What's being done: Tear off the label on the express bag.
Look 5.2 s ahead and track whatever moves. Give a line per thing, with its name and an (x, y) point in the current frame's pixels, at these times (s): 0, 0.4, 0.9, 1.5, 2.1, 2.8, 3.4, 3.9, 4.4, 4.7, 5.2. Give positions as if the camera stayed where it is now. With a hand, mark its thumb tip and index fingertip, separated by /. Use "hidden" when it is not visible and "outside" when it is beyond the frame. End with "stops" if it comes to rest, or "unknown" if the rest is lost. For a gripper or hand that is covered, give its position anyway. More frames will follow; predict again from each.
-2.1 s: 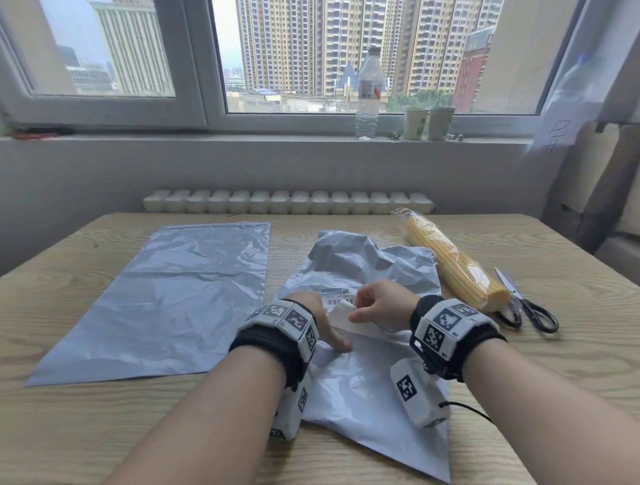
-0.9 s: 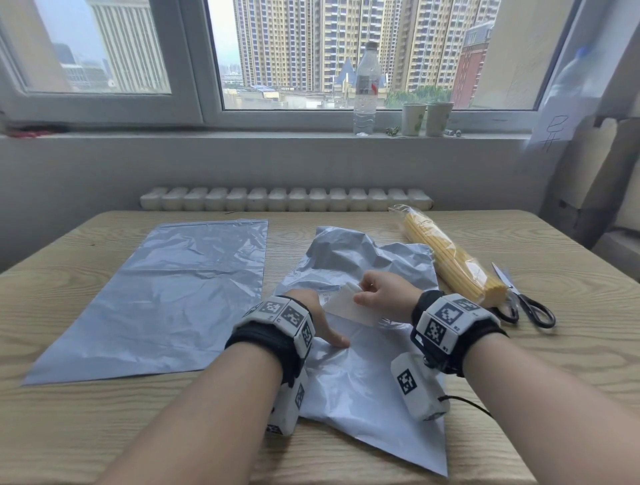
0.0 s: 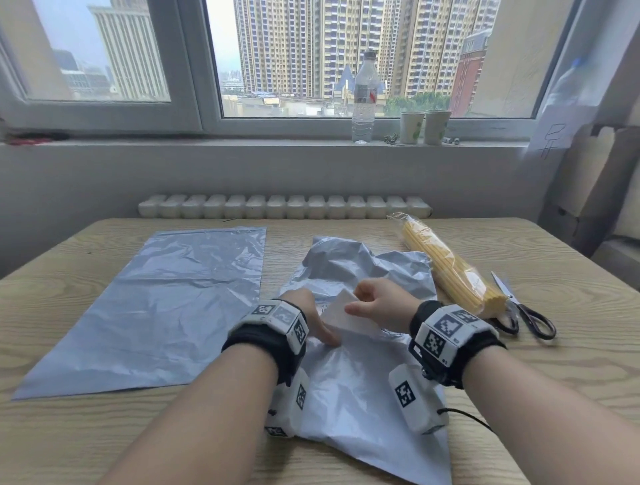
white shipping label: (346, 312) (348, 309) (352, 304) (352, 299) (354, 299) (354, 314) (354, 312) (355, 311) (357, 308) (359, 307) (362, 305)
left hand: (340, 345)/(311, 327) (341, 344)/(311, 326) (338, 342)/(306, 323) (339, 342)/(305, 319) (339, 344)/(306, 322) (333, 322)/(313, 310) (339, 331)/(312, 314) stops
right hand: (343, 306)/(358, 306) (353, 293)/(364, 299) (361, 285)/(370, 291) (366, 278)/(373, 284) (372, 284)/(370, 282) (340, 304)/(349, 300) (353, 296)/(367, 296) (356, 294)/(366, 295) (359, 292)/(367, 294) (360, 292)/(368, 295) (369, 290)/(376, 292)

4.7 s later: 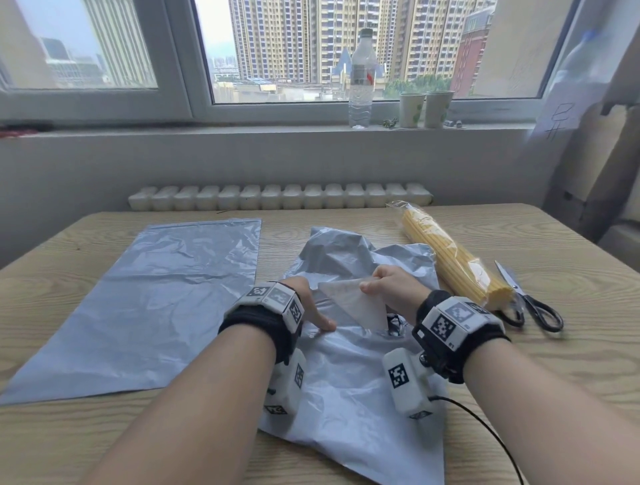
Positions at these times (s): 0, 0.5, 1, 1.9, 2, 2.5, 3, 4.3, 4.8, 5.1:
white shipping label: (357, 301) (360, 299) (368, 292) (366, 291) (367, 293) (367, 289) (370, 290) (402, 255) (396, 254) (393, 260)
crumpled gray express bag: (355, 344) (357, 345) (362, 347) (372, 352) (372, 350) (369, 344) (371, 345) (383, 319) (405, 332) (405, 332)
left hand: (334, 328)/(305, 307) (334, 327)/(304, 309) (335, 327)/(303, 308) (351, 320)/(333, 310) (354, 324)/(333, 311) (355, 319)/(326, 303) (351, 319)/(325, 302) (351, 296)/(337, 290) (362, 241)/(358, 257) (373, 242)/(364, 262)
right hand: (358, 285)/(366, 289) (367, 283)/(374, 285) (379, 278)/(385, 283) (372, 273)/(376, 284) (375, 275)/(381, 284) (378, 271)/(382, 279) (382, 269)/(385, 278) (397, 231)/(400, 236) (388, 233)/(396, 234) (372, 257)/(386, 240)

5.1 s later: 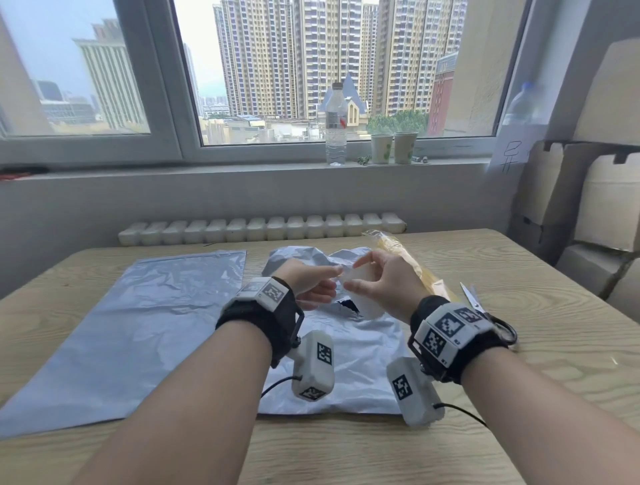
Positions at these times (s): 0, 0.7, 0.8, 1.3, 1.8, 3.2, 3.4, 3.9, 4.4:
white shipping label: (360, 285) (385, 302) (394, 313) (421, 348) (417, 356) (420, 321) (443, 305) (435, 378) (433, 359)
crumpled gray express bag: (330, 326) (330, 326) (330, 326) (330, 326) (330, 326) (320, 307) (315, 298) (312, 301) (317, 333)
left hand: (343, 269)/(337, 287) (358, 315)/(359, 302) (367, 322)/(377, 310) (396, 364)/(395, 356) (409, 373)/(393, 337) (377, 375)/(361, 331) (372, 367)/(353, 322) (372, 364)/(360, 312) (342, 330)/(346, 310)
right hand: (341, 283)/(354, 267) (408, 312)/(401, 303) (415, 328)/(403, 307) (427, 361)/(425, 320) (417, 368)/(419, 331) (420, 307)/(433, 304) (436, 291)/(443, 289) (406, 367)/(413, 351) (387, 308)/(399, 317)

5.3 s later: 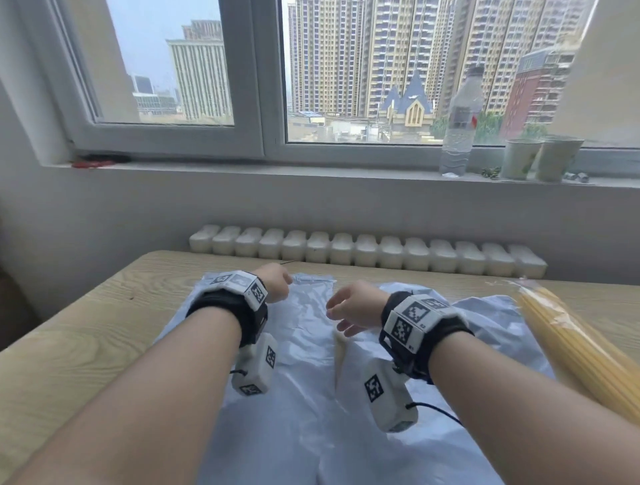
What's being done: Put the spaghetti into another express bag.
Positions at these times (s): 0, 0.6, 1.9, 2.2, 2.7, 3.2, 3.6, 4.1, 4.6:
smooth gray express bag: (280, 365) (286, 351) (329, 322) (375, 319) (367, 379) (389, 370) (390, 365) (390, 384) (278, 368)
pack of spaghetti: (580, 350) (580, 350) (580, 350) (580, 350) (580, 350) (580, 350) (571, 353) (568, 337) (511, 315)
left hand: (278, 288)/(289, 278) (290, 280)/(286, 272) (348, 206)/(367, 160) (396, 264)/(399, 220) (387, 305)/(414, 293) (367, 285)/(391, 249) (389, 320)/(394, 288) (378, 343)/(382, 299) (418, 386)/(423, 331)
right hand: (329, 313)/(327, 314) (341, 307)/(338, 303) (384, 244)/(348, 214) (417, 289)/(386, 270) (408, 346)/(393, 340) (439, 375)/(434, 365) (601, 397)/(596, 348) (588, 374)/(604, 324) (624, 404)/(563, 320)

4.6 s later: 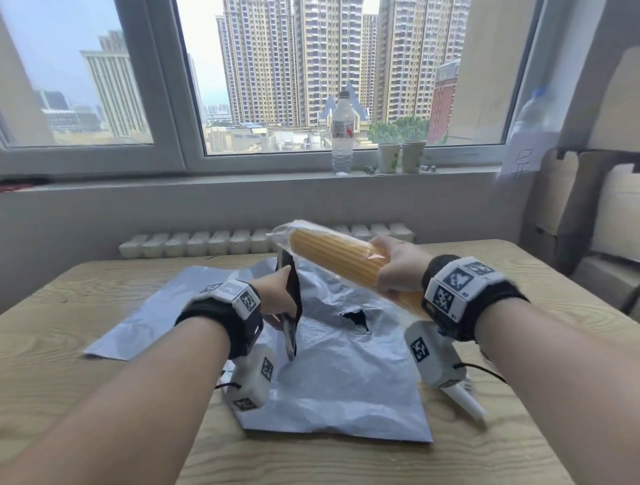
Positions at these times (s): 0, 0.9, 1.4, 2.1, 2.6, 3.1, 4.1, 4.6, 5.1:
smooth gray express bag: (180, 305) (158, 308) (236, 201) (206, 306) (187, 315) (185, 315) (190, 317) (138, 329) (131, 330)
pack of spaghetti: (355, 262) (378, 307) (377, 306) (350, 295) (307, 315) (314, 341) (298, 344) (274, 345) (285, 341)
left hand: (291, 314)/(298, 281) (257, 269)/(278, 259) (164, 148)/(146, 110) (246, 344)/(228, 366) (198, 373)/(190, 360) (206, 374)/(199, 358) (191, 305)/(190, 310) (259, 313)/(261, 318) (263, 320)/(262, 324)
right hand: (387, 291)/(367, 254) (412, 325)/(385, 296) (412, 336)/(391, 298) (365, 323)/(349, 280) (335, 328)/(311, 304) (351, 353)/(321, 323) (323, 343)/(305, 333) (255, 365)/(259, 355) (283, 372)/(297, 353)

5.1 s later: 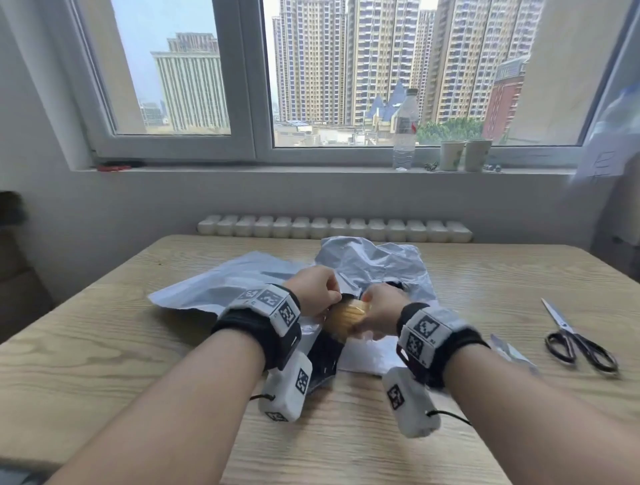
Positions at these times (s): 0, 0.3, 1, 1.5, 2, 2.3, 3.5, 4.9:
smooth gray express bag: (232, 285) (222, 284) (216, 284) (213, 281) (237, 286) (237, 282) (234, 306) (243, 309)
pack of spaghetti: (345, 318) (320, 316) (323, 294) (314, 286) hidden hidden hidden hidden
left hand: (338, 290)/(336, 294) (321, 278)/(320, 283) (324, 307)/(325, 280) (308, 284)/(315, 274) (309, 313)/(327, 280) (315, 330)/(341, 296) (306, 350)/(301, 391) (307, 370)/(312, 370)
right hand: (352, 338)/(363, 325) (336, 315)/(346, 297) (324, 330)/(339, 330) (326, 332)/(339, 333) (337, 320)/(344, 329) (336, 325)/(347, 332) (307, 356)/(313, 359) (304, 363)/(321, 366)

